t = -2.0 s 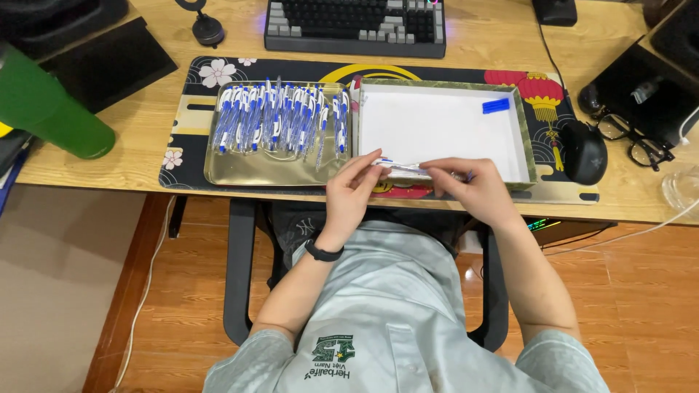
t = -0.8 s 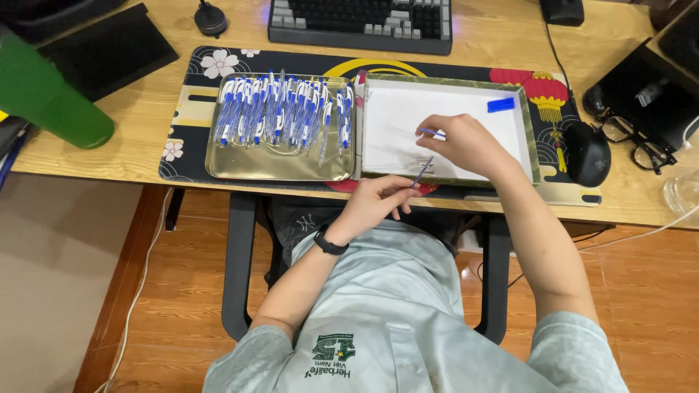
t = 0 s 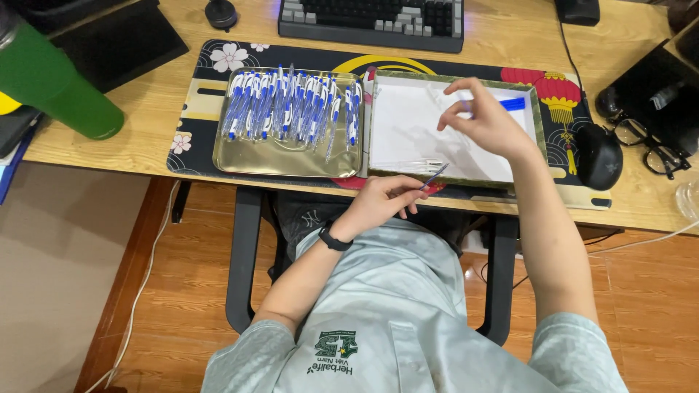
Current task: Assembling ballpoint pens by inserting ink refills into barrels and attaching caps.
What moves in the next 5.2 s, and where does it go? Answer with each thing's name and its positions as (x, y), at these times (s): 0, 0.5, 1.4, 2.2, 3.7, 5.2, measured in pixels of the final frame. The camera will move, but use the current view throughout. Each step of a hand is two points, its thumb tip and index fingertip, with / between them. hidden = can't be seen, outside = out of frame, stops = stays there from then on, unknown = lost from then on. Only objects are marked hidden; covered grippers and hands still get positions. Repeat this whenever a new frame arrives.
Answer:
blue ink refill: (466, 107) (421, 134) (464, 114) hidden (507, 160) (501, 156)
clear pen barrel with white clip: (442, 103) (410, 153) (418, 157) stops
blue ink refill: (433, 178) (435, 179) (426, 156) (436, 167) (502, 177) (491, 183)
left hand: (417, 195)/(425, 187) (420, 195)/(426, 188) (418, 187)/(421, 182) (420, 192)/(424, 185) (419, 188)/(426, 187) (346, 150)/(339, 141)
right hand: (449, 128)/(445, 93) (413, 156)/(410, 148) (432, 133)/(431, 128) (391, 95)/(396, 95) (514, 176)/(507, 183) (486, 159)/(477, 160)

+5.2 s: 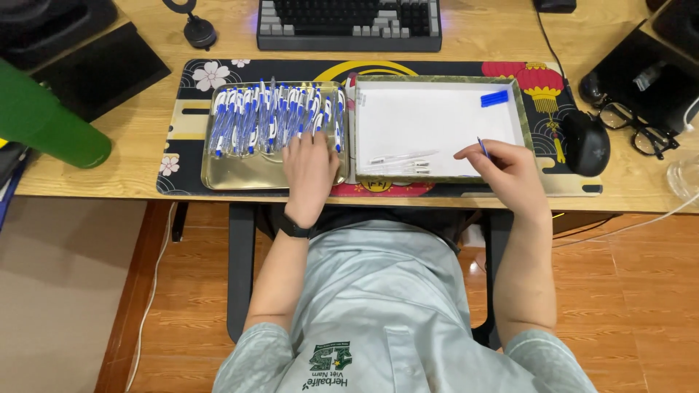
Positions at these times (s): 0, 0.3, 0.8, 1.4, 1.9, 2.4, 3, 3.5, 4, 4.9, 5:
blue ink refill: (484, 150) (479, 163) (464, 168) (468, 168) (446, 167) (450, 170) (440, 176) (425, 184) (418, 194) (416, 202) (416, 202)
clear ballpoint pen with white clip: (318, 122) (323, 118) (320, 123) (434, 173) (402, 176) (389, 183) stops
blue pen plunger cap: hidden hidden hidden (469, 157) (411, 160) (402, 158) (388, 151) (373, 150) (371, 149) stops
left hand: (333, 155)/(325, 147) (328, 158)/(318, 151) (316, 149)/(310, 153) (391, 194)/(394, 186) (397, 186)/(400, 177) (383, 168)/(393, 174) (389, 175)/(391, 164) (385, 172)/(387, 152) (383, 169)/(384, 152) stops
right hand: (469, 153)/(460, 156) (465, 168)/(456, 171) (453, 174)/(443, 176) (446, 166)/(438, 162) (432, 166)/(414, 168) (444, 161)/(424, 165) (423, 170)/(409, 166) (406, 179)/(395, 172) (397, 181)/(390, 173) stops

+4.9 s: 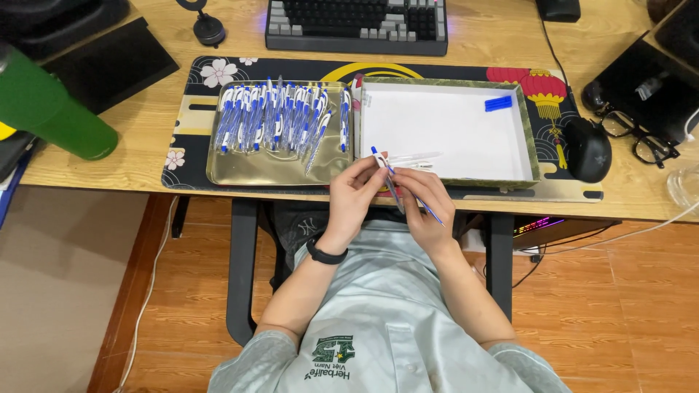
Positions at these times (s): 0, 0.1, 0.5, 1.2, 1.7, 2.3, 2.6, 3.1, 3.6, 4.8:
blue ink refill: (421, 202) (421, 202) (408, 202) (425, 195) (433, 179) (443, 172) (455, 169) (456, 179) (492, 159) (489, 93)
clear ballpoint pen with white clip: (389, 181) (389, 182) (382, 174) (391, 179) (393, 186) (398, 192) (397, 192) (400, 194) (410, 195) (414, 192)
blue pen plunger cap: (374, 151) (374, 151) (365, 149) (376, 160) (386, 164) (400, 163) (400, 162) (424, 179) (443, 169) (497, 97)
left hand: (387, 171)/(384, 155) (388, 171)/(385, 155) (379, 167)/(376, 152) (391, 176)/(385, 157) (396, 182)/(390, 165) (408, 189)/(401, 168) (406, 188)/(399, 169) (413, 194)/(410, 178) (418, 197)/(419, 186) (416, 195)/(417, 186)
right hand: (400, 185)/(392, 176) (400, 184)/(392, 175) (392, 185)/(385, 176) (401, 180)/(394, 174) (410, 177)/(402, 177) (421, 173)/(415, 158) (448, 167)/(436, 152) (425, 178)/(421, 174) (457, 157)/(449, 155) (495, 102)/(495, 97)

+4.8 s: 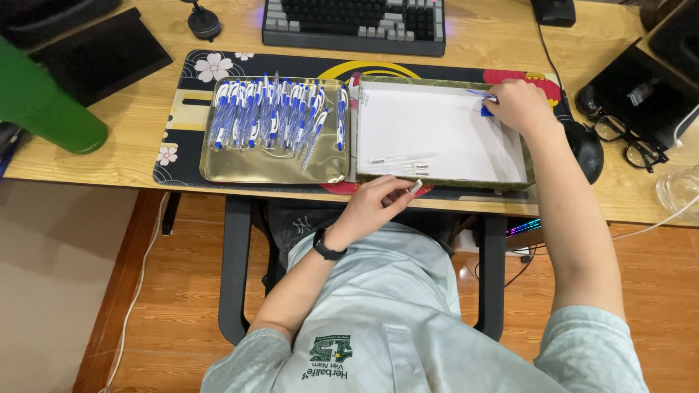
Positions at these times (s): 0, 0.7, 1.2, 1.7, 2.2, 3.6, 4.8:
blue ink refill: (484, 95) (488, 102) (481, 109) (484, 141) (486, 173) (454, 64) (403, 133)
clear ballpoint pen with white clip: (408, 192) (409, 191) (411, 194) (401, 177) (420, 171) (423, 75) (417, 118)
left hand: (411, 195)/(412, 186) (413, 195)/(413, 186) (412, 200)/(418, 188) (383, 175)/(386, 166) (380, 170)/(386, 158) (409, 200)/(414, 196) (401, 188)/(415, 184)
right hand: (489, 104)/(490, 99) (497, 117)/(493, 99) (464, 115)/(458, 102) (430, 191)/(432, 177) (445, 183)/(444, 169) (403, 87)/(402, 92) (406, 139)/(400, 132)

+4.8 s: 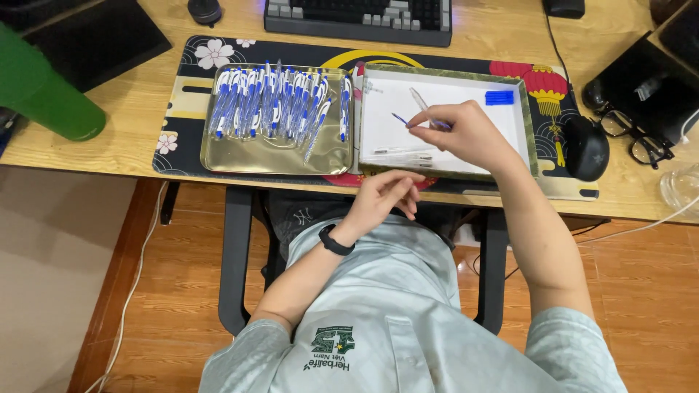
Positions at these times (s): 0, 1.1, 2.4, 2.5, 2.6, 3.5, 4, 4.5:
blue ink refill: (413, 126) (447, 118) (415, 127) (415, 125) (415, 124) (417, 124) (410, 108) (440, 123)
clear ballpoint pen with white clip: (427, 110) (431, 126) (407, 133) (406, 138) stops
blue ink refill: hidden (416, 141) (410, 127) (410, 129) (411, 129) (417, 118) (408, 104) (439, 117)
clear ballpoint pen with white clip: (317, 130) (317, 130) (317, 130) (317, 130) (317, 130) (325, 115) (333, 117) (332, 115)
left hand: (409, 182)/(423, 177) (409, 181)/(422, 178) (410, 182)/(424, 180) (401, 174)/(414, 171) (375, 153)/(388, 147) (328, 121)/(324, 113) (333, 125)/(328, 117) (331, 123)/(330, 117)
right hand: (416, 131)/(409, 124) (435, 133)/(437, 131) (406, 144)/(409, 135) (407, 146)/(409, 137) (407, 147)/(409, 137) (422, 125)/(423, 123) (420, 110)/(420, 107) (450, 132)/(456, 128)

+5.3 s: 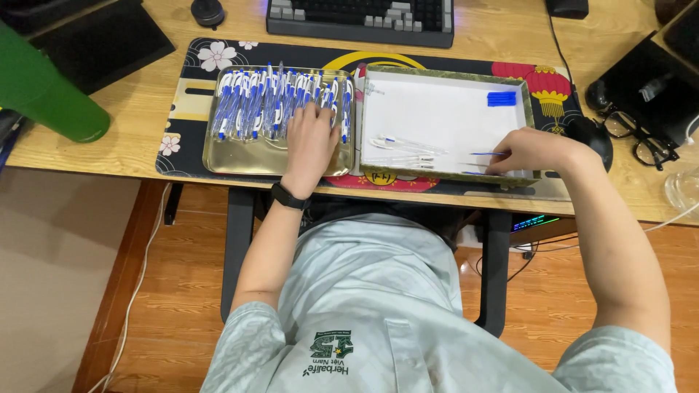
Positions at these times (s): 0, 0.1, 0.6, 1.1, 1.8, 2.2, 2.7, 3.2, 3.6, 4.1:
blue ink refill: (490, 153) (491, 153) (477, 114) (436, 155) (437, 155) (431, 163) (417, 181) (425, 175) (444, 158) (444, 164)
clear ballpoint pen with white clip: (332, 116) (332, 116) (337, 108) (386, 139) (381, 132) (384, 150) (387, 152) (388, 155) (397, 165) (398, 166)
blue pen plunger cap: hidden hidden (353, 92) (398, 116) (387, 106) (381, 120) (375, 120) (384, 131) (397, 146) (391, 145)
left hand: (336, 127)/(331, 116) (335, 127)/(326, 117) (337, 117)/(336, 116) (378, 144)/(387, 132) (377, 138)/(381, 122) (386, 146)/(384, 131) (386, 146)/(381, 130) (388, 153)/(383, 139) (403, 166)/(398, 148) (399, 167)/(396, 153)
right hand: (486, 173)/(503, 182) (485, 172)/(501, 182) (473, 125)/(466, 127) (419, 160)/(412, 152) (418, 152)/(408, 144) (417, 155)/(407, 146) (398, 164)/(393, 153) (403, 161)/(396, 153) (424, 155)/(414, 154) (431, 160)/(423, 156)

